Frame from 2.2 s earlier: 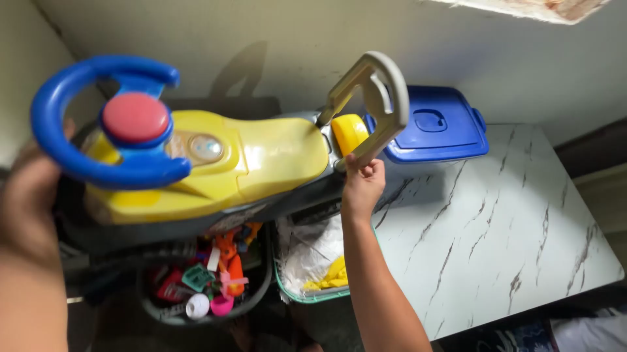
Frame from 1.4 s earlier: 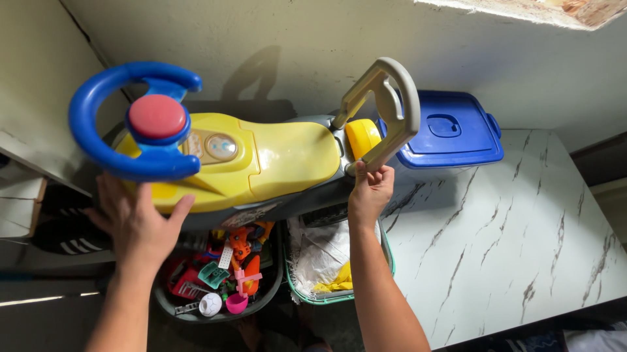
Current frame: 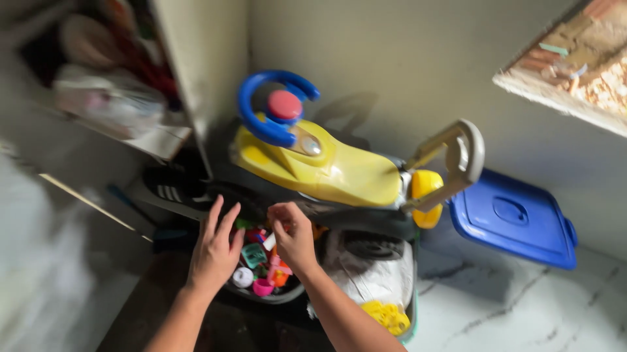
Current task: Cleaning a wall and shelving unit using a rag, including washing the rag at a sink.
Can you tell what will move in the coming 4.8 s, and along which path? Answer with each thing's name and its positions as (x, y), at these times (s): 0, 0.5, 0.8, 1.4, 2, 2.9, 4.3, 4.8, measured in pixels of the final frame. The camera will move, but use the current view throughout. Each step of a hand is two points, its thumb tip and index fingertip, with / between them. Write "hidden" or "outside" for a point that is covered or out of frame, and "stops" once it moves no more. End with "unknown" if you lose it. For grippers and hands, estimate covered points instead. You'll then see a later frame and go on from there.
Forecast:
knotted translucent plastic bag: (110, 103) (110, 103) (116, 94) (135, 103) (98, 90) (108, 90) stops
left hand: (244, 232)/(238, 205) (113, 192)/(112, 176) (79, 150)/(74, 128) (78, 109)/(60, 79) (57, 88)/(48, 51) (99, 121)/(73, 81) (75, 146)/(50, 104) (76, 195)/(67, 170)
right hand: (273, 217)/(271, 210) (138, 152)/(139, 141) (100, 95)/(103, 66) (142, 79)/(145, 76) (90, 95)/(84, 63) (160, 125)/(175, 105) (109, 135)/(104, 117) (114, 171)/(106, 166)

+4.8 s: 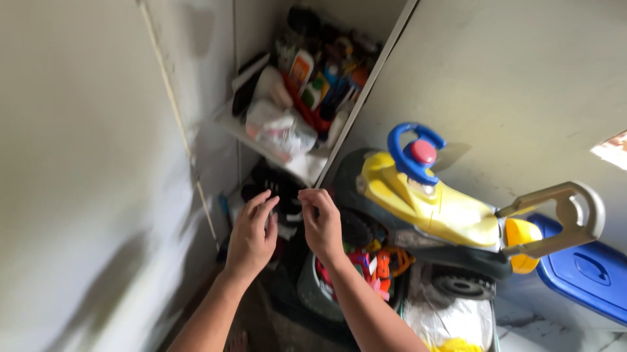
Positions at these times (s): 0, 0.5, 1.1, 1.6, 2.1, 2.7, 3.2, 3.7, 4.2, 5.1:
small blue broom: (225, 220) (225, 220) (225, 220) (225, 220) (228, 232) (239, 260) (217, 329) outside outside outside
left hand: (274, 218)/(274, 198) (224, 291)/(224, 274) (127, 344)/(132, 323) (165, 299)/(170, 279) (195, 267)/(197, 252) (198, 286)/(199, 275) outside outside outside outside
right hand: (305, 202)/(301, 197) (293, 274)/(291, 280) (246, 305)/(247, 297) (210, 254)/(212, 250) (217, 206)/(222, 187) (231, 272)/(232, 269) outside outside outside outside

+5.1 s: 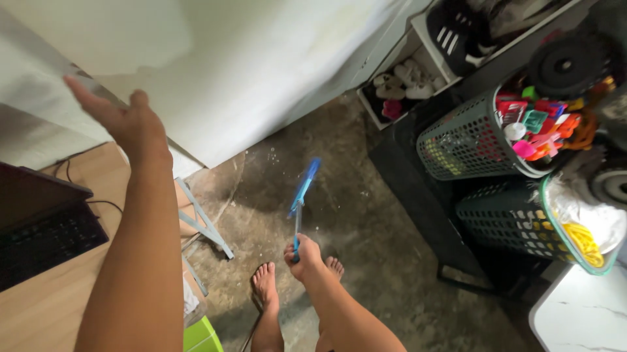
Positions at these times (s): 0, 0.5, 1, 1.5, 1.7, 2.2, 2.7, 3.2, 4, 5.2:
small blue broom: (301, 203) (271, 214) (303, 252) (362, 318) (379, 337) (344, 296) (296, 183) (273, 129) (191, 36) (147, 56)
white door: (230, 64) (224, 87) (291, 188) (401, 239) (436, 225) (478, 151) stops
left hand: (142, 105)/(65, 82) (175, 138)/(101, 106) (285, 253)/(230, 228) (348, 326)/(348, 301) (348, 338)/(349, 319) (309, 298)/(309, 286) (276, 179)/(275, 170) (251, 92)/(247, 86) (185, 26)/(179, 29) (94, 3)/(95, 22)
right hand: (297, 233)/(295, 241) (272, 247)/(273, 253) (306, 289)/(307, 296) outside outside (328, 300)/(325, 305) (286, 177)/(281, 180) (258, 112)/(253, 116) (196, 27)/(193, 33) (124, 38)/(123, 45)

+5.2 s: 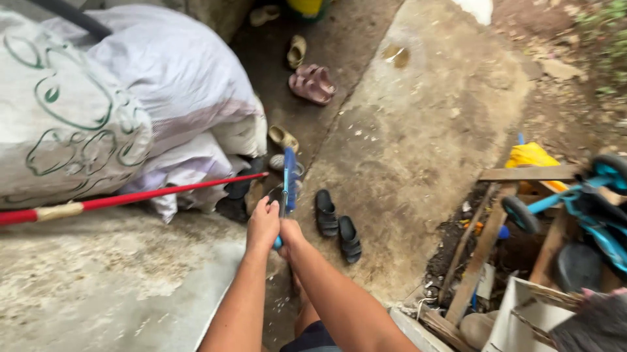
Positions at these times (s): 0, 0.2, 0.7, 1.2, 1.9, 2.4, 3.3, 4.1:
small blue broom: (287, 194) (265, 194) (244, 199) (244, 199) (244, 199) (244, 199) hidden hidden
left hand: (275, 203)/(267, 199) (248, 207)/(243, 202) (229, 225)/(223, 218) (311, 256)/(311, 243) outside outside outside outside
right hand: (272, 215)/(264, 219) (246, 212)/(241, 219) (224, 228)/(218, 225) (320, 251)/(320, 242) outside outside outside outside

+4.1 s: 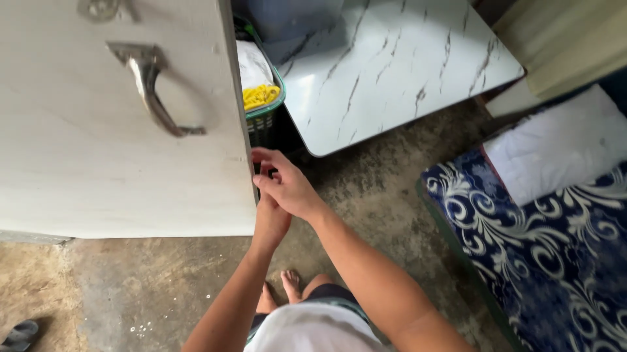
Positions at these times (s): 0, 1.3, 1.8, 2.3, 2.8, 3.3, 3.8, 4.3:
white door: (122, 122) outside outside outside outside outside stops
left hand: (290, 191)/(283, 176) outside outside outside outside outside outside outside
right hand: (257, 178)/(251, 151) outside outside outside outside outside outside outside

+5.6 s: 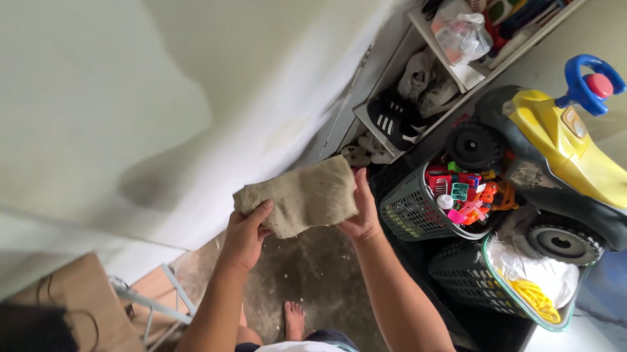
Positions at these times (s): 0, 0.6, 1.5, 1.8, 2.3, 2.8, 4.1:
gray-brown rag: (299, 198) (270, 115) (276, 69) (284, 104) (291, 90) hidden (261, 148)
left hand: (268, 204)/(268, 197) (250, 119)/(242, 100) (240, 114)/(245, 83) (259, 120)/(268, 97) (266, 118)/(271, 102) (265, 119)/(267, 111) (254, 154)/(256, 148)
right hand: (350, 171)/(325, 169) (299, 137)/(282, 118) (280, 83)/(294, 86) (295, 113)/(285, 110) (298, 105)/(302, 109) (269, 133)/(262, 128) (278, 150)/(275, 150)

